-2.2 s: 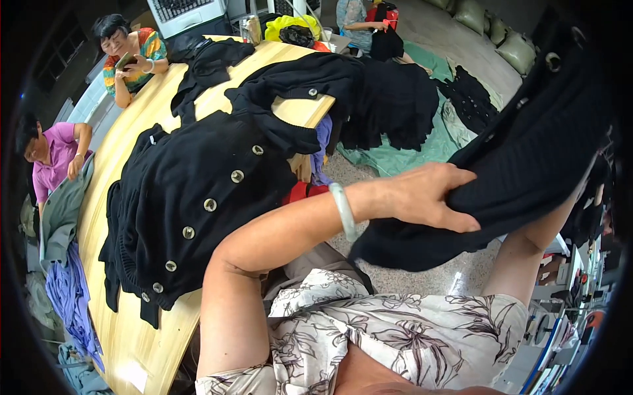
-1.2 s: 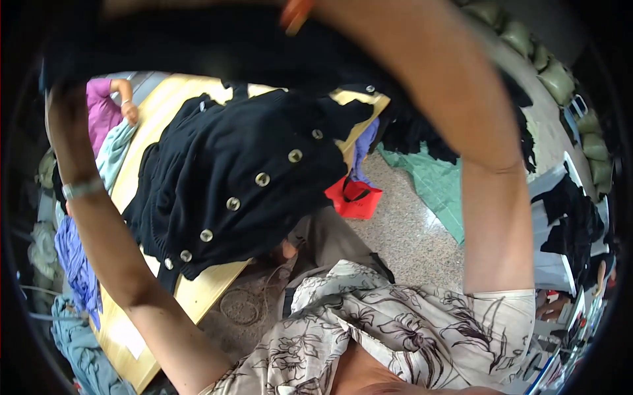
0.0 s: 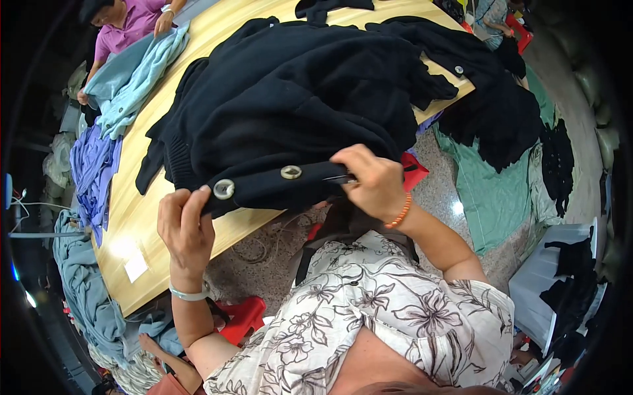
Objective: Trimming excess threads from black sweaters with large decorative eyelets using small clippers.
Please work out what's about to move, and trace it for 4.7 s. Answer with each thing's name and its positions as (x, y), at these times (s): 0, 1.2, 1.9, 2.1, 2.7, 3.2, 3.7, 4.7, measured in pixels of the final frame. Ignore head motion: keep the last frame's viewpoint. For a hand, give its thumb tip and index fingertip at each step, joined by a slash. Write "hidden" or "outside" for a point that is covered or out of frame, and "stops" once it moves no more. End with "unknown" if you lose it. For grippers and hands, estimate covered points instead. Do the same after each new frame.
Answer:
black buttoned sweater: (292, 114) (296, 47) (271, 73) stops
small thread clippers: (341, 179) outside (450, 64) (458, 68) (376, 95) (268, 113) (260, 124) (255, 123)
left hand: (204, 209)/(208, 186) (121, 134)/(114, 125) (222, 149)/(208, 123) (242, 136)/(235, 112) (244, 120)/(241, 114) (237, 124)/(233, 125) (239, 129)/(236, 129) (245, 132)/(241, 131)
right hand: (345, 177)/(337, 161) outside (443, 66)/(439, 48) (448, 68)/(447, 51) (365, 111)/(357, 80) (273, 124)/(281, 108) (269, 137)/(275, 121) (269, 120)/(279, 119)

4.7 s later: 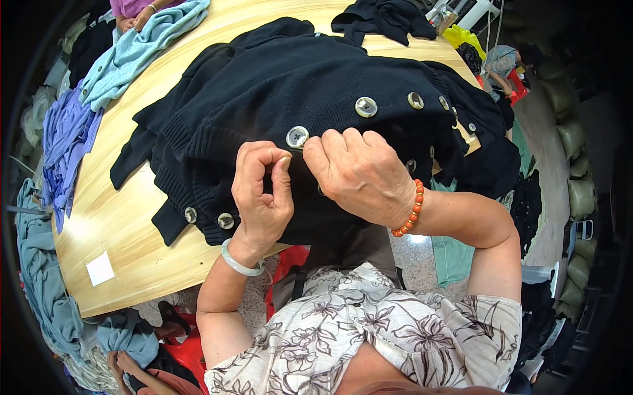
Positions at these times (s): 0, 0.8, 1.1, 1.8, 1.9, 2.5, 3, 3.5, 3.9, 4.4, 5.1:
black buttoned sweater: (326, 99) (315, 102) (315, 102) (311, 107) stops
small thread clippers: (301, 151) (335, 120) (329, 155) (328, 168) (327, 169) (290, 177) (300, 177) (269, 175) (267, 171) (262, 177) (293, 139)
left hand: (283, 158)/(282, 156) (319, 242)/(298, 239) (254, 169)/(238, 139) (246, 171)/(243, 172) (243, 172)/(239, 173) (251, 191)/(231, 167) (250, 185)/(247, 184) (256, 194)/(251, 190) (266, 209)/(263, 204) (243, 202)/(234, 187) (265, 186)/(266, 157)
right hand: (320, 153)/(332, 156) (336, 134)/(356, 122) (337, 164)/(344, 148) (336, 171)/(338, 158) (334, 174)/(336, 160) (300, 180)/(289, 166) (303, 185)/(299, 167) (278, 187)/(279, 169) (278, 183)/(284, 171) (272, 178)/(265, 166) (274, 156)/(274, 160)

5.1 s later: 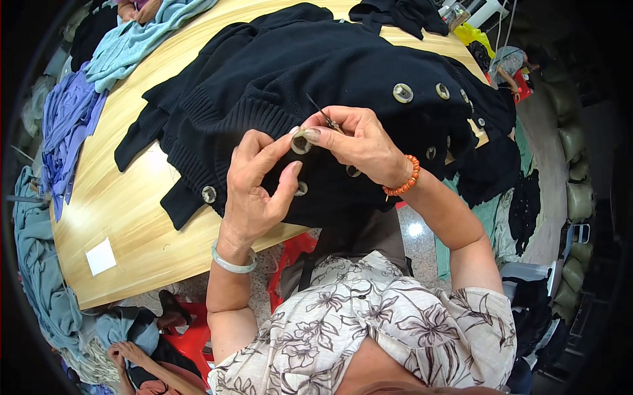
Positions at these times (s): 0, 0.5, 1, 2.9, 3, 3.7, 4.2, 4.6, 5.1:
black buttoned sweater: (341, 89) (341, 87) (341, 97) (336, 104) (337, 104) (337, 105) (336, 103) (335, 101) (332, 99)
small thread clippers: (326, 117) (322, 117) (327, 155) (309, 203) (307, 203) (303, 201) (307, 189) (299, 195) (300, 188)
left hand: (291, 165)/(297, 133) (285, 152)/(281, 146) (262, 182)/(255, 187) (287, 209)/(284, 205) (287, 209)/(283, 205) (280, 206)/(277, 202) (279, 200)/(276, 196) stops
right hand: (307, 132)/(304, 136) (301, 132)/(294, 135) (308, 163)/(309, 167) (315, 222)/(306, 218) (312, 219)/(303, 216) (297, 216)/(294, 209) (299, 203)/(302, 189) (297, 206)/(302, 186) (300, 193)/(305, 181)

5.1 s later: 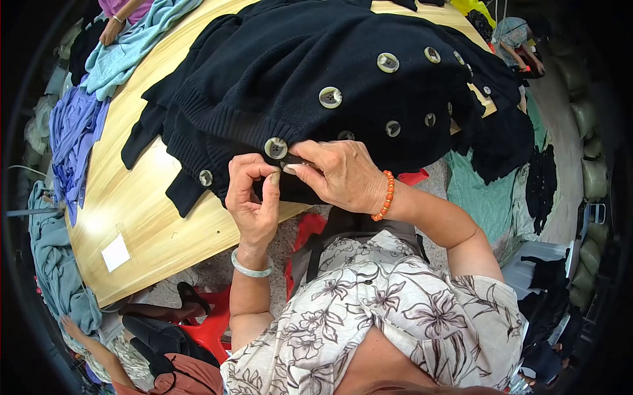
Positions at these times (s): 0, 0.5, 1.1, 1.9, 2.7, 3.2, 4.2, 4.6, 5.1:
black buttoned sweater: (326, 76) (327, 71) (327, 71) (323, 56) (327, 57) (333, 66) (344, 60) stops
small thread clippers: (293, 164) (311, 177) (423, 76) (406, 69) (388, 70) (475, 99) (466, 101) (438, 74) (453, 82)
left hand: (276, 175)/(271, 172) (296, 215)/(286, 214) (366, 90)/(361, 56) (368, 87)/(375, 61) (364, 89)/(361, 83) (368, 84)/(352, 100) (395, 73)/(402, 69) (398, 74)/(407, 69) (432, 79)/(446, 64)
right hand: (293, 169)/(298, 157) (307, 189)/(314, 170) (412, 74)/(410, 53) (401, 68)/(396, 49) (388, 73)/(384, 53) (463, 84)/(459, 73) (455, 89)/(455, 75) (432, 73)/(432, 66) (444, 79)/(446, 79)

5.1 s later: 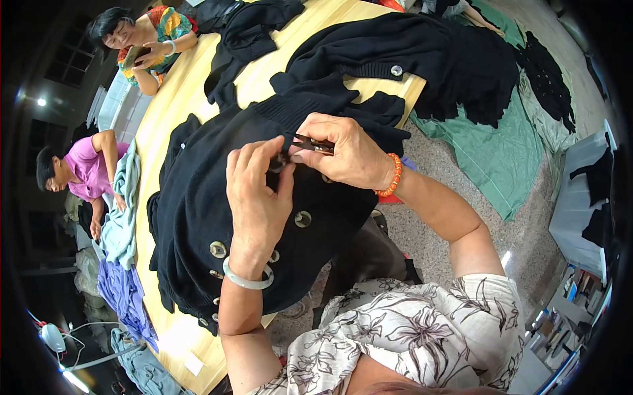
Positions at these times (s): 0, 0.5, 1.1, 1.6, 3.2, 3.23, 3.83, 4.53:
black buttoned sweater: (237, 178) (243, 176) (233, 181) (229, 184) (255, 168) (251, 171) (228, 200) (237, 190)
small thread clippers: (314, 144) (305, 140) (278, 176) (274, 186) (348, 136) (345, 135) (368, 128) (373, 150)
left hand: (287, 167)/(282, 142) (263, 172)/(265, 168) (255, 187)/(253, 185) (251, 189)/(248, 185) (324, 166)/(316, 132) (324, 165)/(316, 132) (344, 160)/(341, 155) (322, 170)/(319, 166)
right hand: (298, 155)/(303, 149) (289, 158)/(290, 136) (289, 190)/(292, 169) (290, 195)/(295, 179) (333, 156)/(324, 145) (331, 154)/(323, 145) (355, 147)/(353, 150) (358, 158)/(353, 147)

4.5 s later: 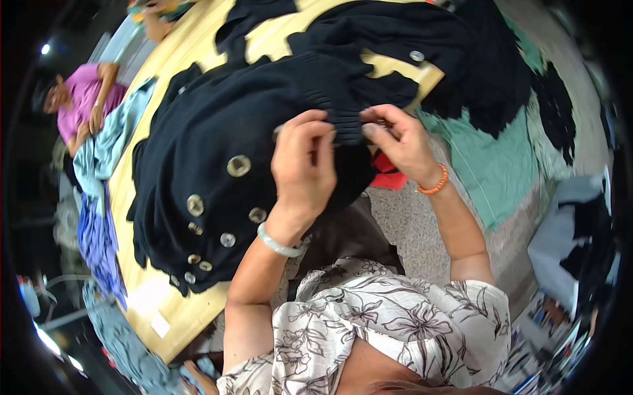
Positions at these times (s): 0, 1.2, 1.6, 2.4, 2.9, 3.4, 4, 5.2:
black buttoned sweater: (232, 138) (249, 128) (228, 137) (222, 149) (218, 158) (217, 163) (221, 164) (238, 139)
small thread clippers: (381, 123) (334, 141) (386, 131) (368, 146) (268, 200) (229, 208) (233, 213) (342, 175)
left hand: (326, 132)/(325, 127) (323, 144)/(322, 138) (361, 262)/(339, 260) (209, 199)/(207, 193) (199, 208)/(198, 204) (207, 214)/(203, 212) (221, 217)/(215, 216) (260, 173)/(257, 169)
right hand: (364, 128)/(360, 117) (345, 153)/(352, 140) (382, 139)/(389, 126) (363, 158)/(371, 142) (273, 211)/(274, 195) (237, 218)/(243, 200) (241, 221)/(244, 205) (325, 187)/(340, 176)

